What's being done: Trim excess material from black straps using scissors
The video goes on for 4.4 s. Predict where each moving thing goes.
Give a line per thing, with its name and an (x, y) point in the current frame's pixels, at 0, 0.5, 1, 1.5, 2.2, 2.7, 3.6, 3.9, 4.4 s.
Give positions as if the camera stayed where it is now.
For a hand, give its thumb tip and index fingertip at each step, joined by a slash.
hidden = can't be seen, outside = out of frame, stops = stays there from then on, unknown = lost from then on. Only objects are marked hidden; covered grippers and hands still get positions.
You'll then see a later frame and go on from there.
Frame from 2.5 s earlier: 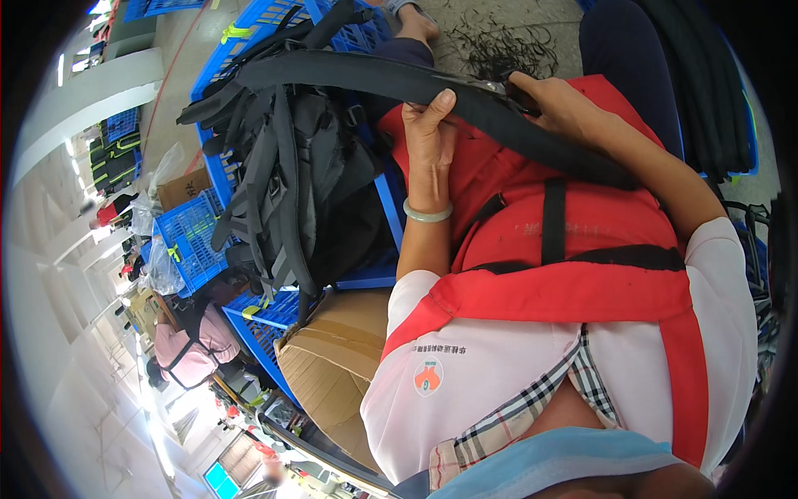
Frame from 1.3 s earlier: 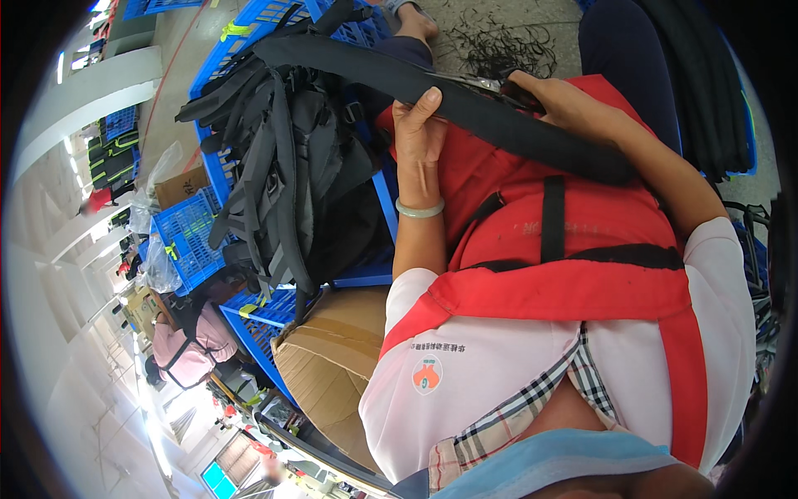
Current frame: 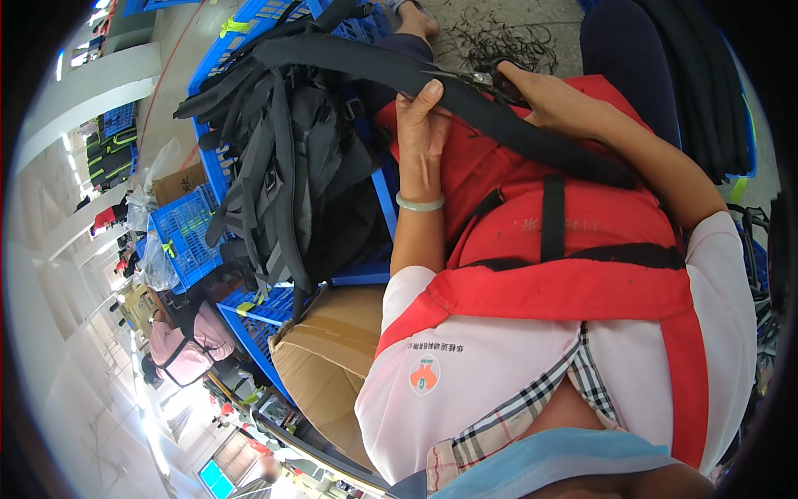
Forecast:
black-handled metal scissors: (490, 81) (490, 75) (485, 77) (485, 76) (483, 71) (464, 61) (460, 57) (450, 33) (429, 9)
black padded strap: (446, 94) (447, 93) (450, 96) (452, 95) (453, 93) (442, 86) (441, 81) (442, 70) (375, 54)
left hand: (439, 84)/(426, 72) (423, 76)/(415, 63) (429, 81)/(421, 66) (435, 81)/(422, 68) (394, 66)/(397, 54) (408, 65)/(402, 55) (409, 64)/(399, 55) (407, 58)/(394, 45) (381, 46)/(362, 38)
right hand: (509, 120)/(500, 78) (507, 103)/(502, 80) (507, 117)/(494, 71) (510, 113)/(497, 74) (505, 94)/(498, 74) (500, 92)/(480, 61) (499, 91)/(477, 64) (492, 55)/(467, 23) (490, 42)/outside

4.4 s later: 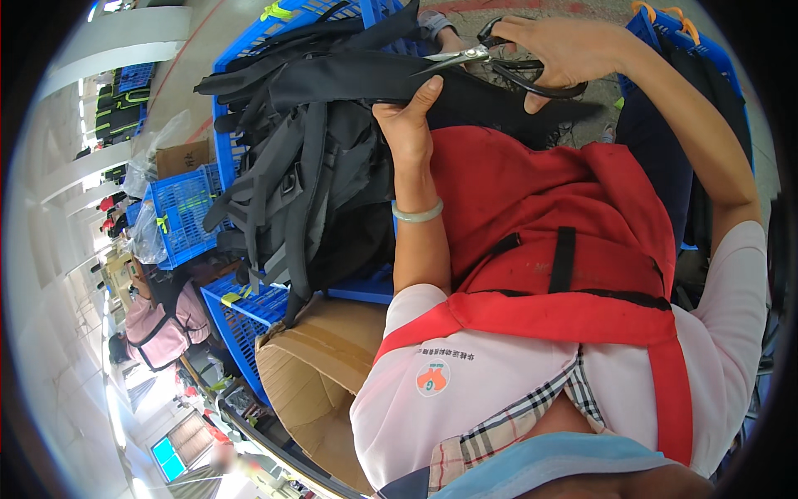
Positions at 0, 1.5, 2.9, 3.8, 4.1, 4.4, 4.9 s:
black-handled metal scissors: (490, 55) (525, 130) (514, 128) (542, 93) (561, 89) (695, 123) (719, 169)
black padded strap: (430, 87) (457, 113) (456, 127) (462, 119) (565, 169) (701, 122) (722, 142)
left hand: (438, 81)/(422, 68) (475, 125)/(474, 111) (452, 117)/(440, 96) (437, 104)/(426, 90) (571, 166)/(571, 142) (584, 174)/(604, 154) (573, 178)/(584, 168)
right hand: (538, 103)/(508, 39) (517, 167)/(539, 140) (509, 163)/(529, 128) (523, 124)/(532, 117) (545, 102)/(523, 125) (674, 115)/(672, 90) (712, 180)/(720, 184)

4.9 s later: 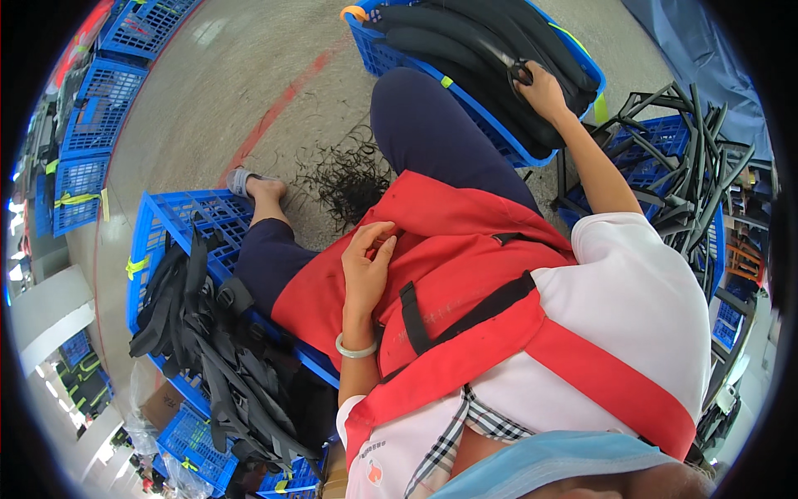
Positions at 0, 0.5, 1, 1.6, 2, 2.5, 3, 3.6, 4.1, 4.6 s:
black-handled metal scissors: (512, 65) outside (437, 0) (420, 2) (400, 5) (320, 217) (441, 62) (522, 32) (488, 53) (446, 42)
left hand: (391, 241)/(391, 225) (388, 243)/(387, 230) (390, 235)/(389, 225) (389, 236)/(389, 225) (388, 235)/(387, 221) (379, 172)/(375, 154) (283, 202)/(275, 196) (328, 188)/(325, 177) (348, 188)/(347, 178) (343, 196)/(344, 185)
right hand: (516, 81)/(526, 75) (443, 7)/(448, 2) outside outside outside (337, 237)/(332, 226) (456, 74)/(462, 63) (518, 45)/(527, 43) (490, 71)/(496, 61) (449, 57)/(456, 51)

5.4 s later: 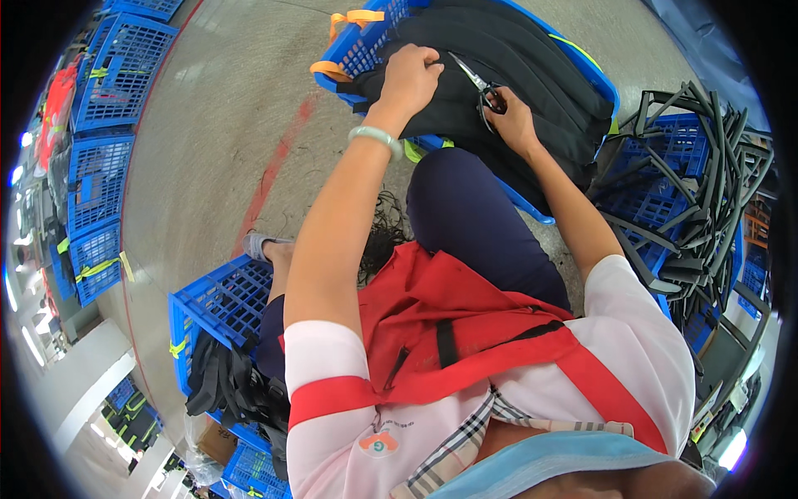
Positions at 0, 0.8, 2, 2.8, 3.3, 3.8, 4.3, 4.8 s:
black-handled metal scissors: (483, 89) (485, 92) (413, 74) (354, 415) (356, 355) (344, 343) (332, 342) (373, 348)
black padded strap: hidden hidden (271, 420) (337, 449) (351, 366) (259, 382) (276, 384) (276, 390)
left hand: (443, 68)/(438, 60) (420, 43)/(417, 44) (294, 434)/(275, 432) (340, 451)/(337, 452) (359, 369)/(362, 352) (329, 375)/(314, 370) (327, 374)/(313, 372) (326, 382)/(309, 380)
right hand: (484, 108)/(491, 96) (480, 111)/(495, 104) (423, 92)/(422, 72) (380, 435)/(374, 417) (371, 369)/(366, 365) (348, 366)/(347, 355) (347, 370)/(347, 345) (409, 384)/(379, 332)

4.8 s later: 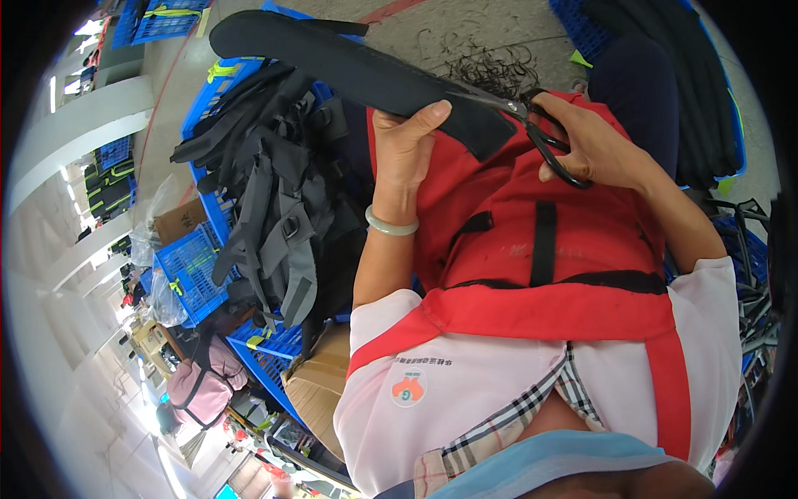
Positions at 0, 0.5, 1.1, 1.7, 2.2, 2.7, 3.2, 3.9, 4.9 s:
black-handled metal scissors: (524, 114) (522, 117) (521, 118) (513, 114) (511, 124) (509, 106) (501, 109) (491, 105) (490, 106)
black padded strap: (368, 75) (369, 78) (378, 77) (388, 80) (388, 83) (397, 83) (394, 87) (406, 90) (418, 100)
left hand: (441, 107)/(425, 88) (445, 113)/(428, 91) (458, 116)/(441, 93) (442, 108)/(434, 96) (446, 116)/(438, 98) (440, 109)/(432, 91) (446, 112)/(440, 99) (442, 108)/(433, 95) (438, 108)/(429, 87)
right hand: (537, 180)/(534, 109) (532, 173)/(534, 122) (524, 171)/(534, 126) (521, 176)/(524, 106) (509, 172)/(519, 125) (532, 145)/(524, 105) (514, 141)/(507, 110) (508, 146)/(497, 93) (504, 140)/(495, 95)

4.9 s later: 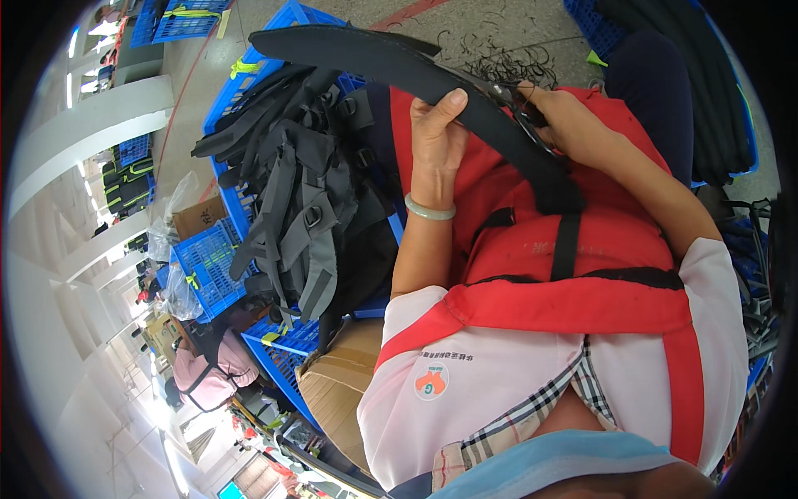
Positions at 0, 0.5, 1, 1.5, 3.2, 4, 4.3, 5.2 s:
black-handled metal scissors: (511, 99) (520, 70) (502, 77) (509, 82) (519, 70) (522, 63) (512, 51) (520, 59)
black padded strap: (443, 89) (415, 66) (424, 66) (433, 66) (428, 59) (438, 60) stops
left hand: (462, 96)/(453, 77) (459, 80)/(449, 68) (424, 64)/(407, 44) (440, 67)/(424, 49) (437, 57)/(417, 41) (426, 49)/(404, 32) (435, 52)/(408, 31) (439, 52)/(414, 31)
right hand: (526, 132)/(516, 89) (510, 124)/(521, 99) (517, 131)/(518, 77) (507, 129)/(517, 89) (533, 139)/(536, 69) (520, 106)/(534, 68) (516, 109)/(527, 53) (517, 111)/(531, 60)

